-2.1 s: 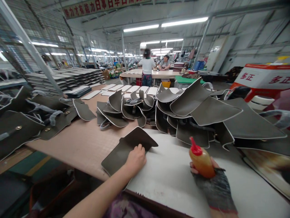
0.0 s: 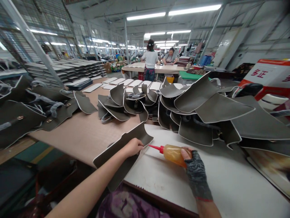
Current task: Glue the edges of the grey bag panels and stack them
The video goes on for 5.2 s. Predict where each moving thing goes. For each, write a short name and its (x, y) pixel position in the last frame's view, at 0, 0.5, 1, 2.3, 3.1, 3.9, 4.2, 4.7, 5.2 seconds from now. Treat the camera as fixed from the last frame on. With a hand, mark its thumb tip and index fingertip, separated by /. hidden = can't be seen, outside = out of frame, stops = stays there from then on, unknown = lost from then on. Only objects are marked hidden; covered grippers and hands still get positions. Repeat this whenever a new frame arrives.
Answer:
glue squeeze bottle with red nozzle: (174, 154) (170, 153) (169, 152) (154, 173) (151, 183) (183, 159) stops
grey bag panel with white edges: (121, 153) (122, 151) (122, 151) (123, 150) (123, 150) (126, 149) (127, 140) (145, 135) (147, 133)
left hand: (143, 147)/(144, 150) (143, 146)/(144, 148) (142, 146)/(145, 149) (141, 147)/(144, 149) (142, 147)/(145, 149) (131, 145)/(135, 134) (123, 136)/(121, 130) (140, 131)/(140, 128) (140, 145)/(142, 124)
right hand: (183, 150)/(184, 149) (177, 148)/(180, 147) (174, 148)/(178, 147) (162, 168)/(164, 167) (160, 171)/(161, 171) (186, 163)/(177, 154) (185, 161)/(176, 153) stops

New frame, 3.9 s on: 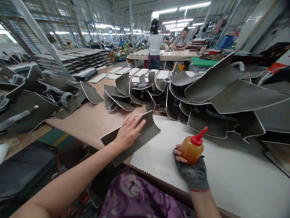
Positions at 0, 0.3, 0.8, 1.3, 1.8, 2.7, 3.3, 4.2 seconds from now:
glue squeeze bottle with red nozzle: (192, 149) (189, 149) (189, 149) (189, 148) (189, 148) (186, 148) (185, 146) (189, 149)
grey bag panel with white edges: (132, 137) (134, 128) (152, 124) (153, 123) (154, 123) (147, 124) (157, 121) (164, 129)
left hand: (138, 133)/(142, 123) (129, 125)/(128, 119) (146, 120)/(147, 118) (146, 134)/(149, 113) (142, 137)/(149, 117) (136, 139)/(143, 121) (141, 127)/(148, 120) (147, 133)/(157, 123)
right hand: (194, 153)/(184, 144) (194, 151)/(183, 143) (195, 151)/(184, 144) (194, 150)/(184, 144) (196, 150)/(185, 144) (192, 149)/(184, 142) (194, 146)/(186, 143) (197, 147)/(189, 143)

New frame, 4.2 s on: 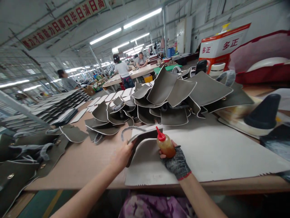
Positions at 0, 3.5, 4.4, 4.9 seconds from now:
glue squeeze bottle with red nozzle: (165, 145) (237, 155) (177, 157) (169, 156)
white tissue sheet: (281, 101) hidden (220, 124) (180, 123)
left hand: (129, 148)/(134, 136) (267, 175)/(246, 151) (179, 171)/(177, 152) (175, 169)/(175, 156)

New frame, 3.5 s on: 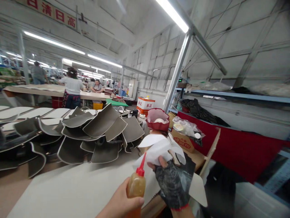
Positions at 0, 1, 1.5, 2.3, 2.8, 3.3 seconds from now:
glue squeeze bottle with red nozzle: (136, 189) (89, 213) (79, 217) outside outside outside
white tissue sheet: hidden (127, 163) (105, 164) (119, 173) (97, 182) (93, 187)
left hand: (144, 200)/(142, 184) outside/(92, 204) outside/(89, 212) outside/(91, 215) outside/(76, 204) outside/(71, 214)

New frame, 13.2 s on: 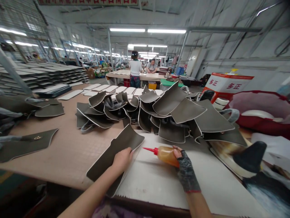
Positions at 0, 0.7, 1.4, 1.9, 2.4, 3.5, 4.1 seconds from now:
glue squeeze bottle with red nozzle: (166, 155) (164, 149) (159, 148) (158, 150) (153, 161) (161, 170) (166, 158)
left hand: (132, 153)/(131, 155) (133, 149)/(132, 154) (134, 150)/(133, 154) (134, 150)/(133, 154) (134, 151)/(133, 155) (135, 151)/(133, 155) (137, 151)/(141, 146)
right hand: (177, 151)/(175, 147) (171, 145)/(172, 143) (164, 143)/(167, 141) (164, 145)/(165, 143) (160, 154)/(161, 154) (167, 159)/(163, 159) (172, 157)/(164, 153)

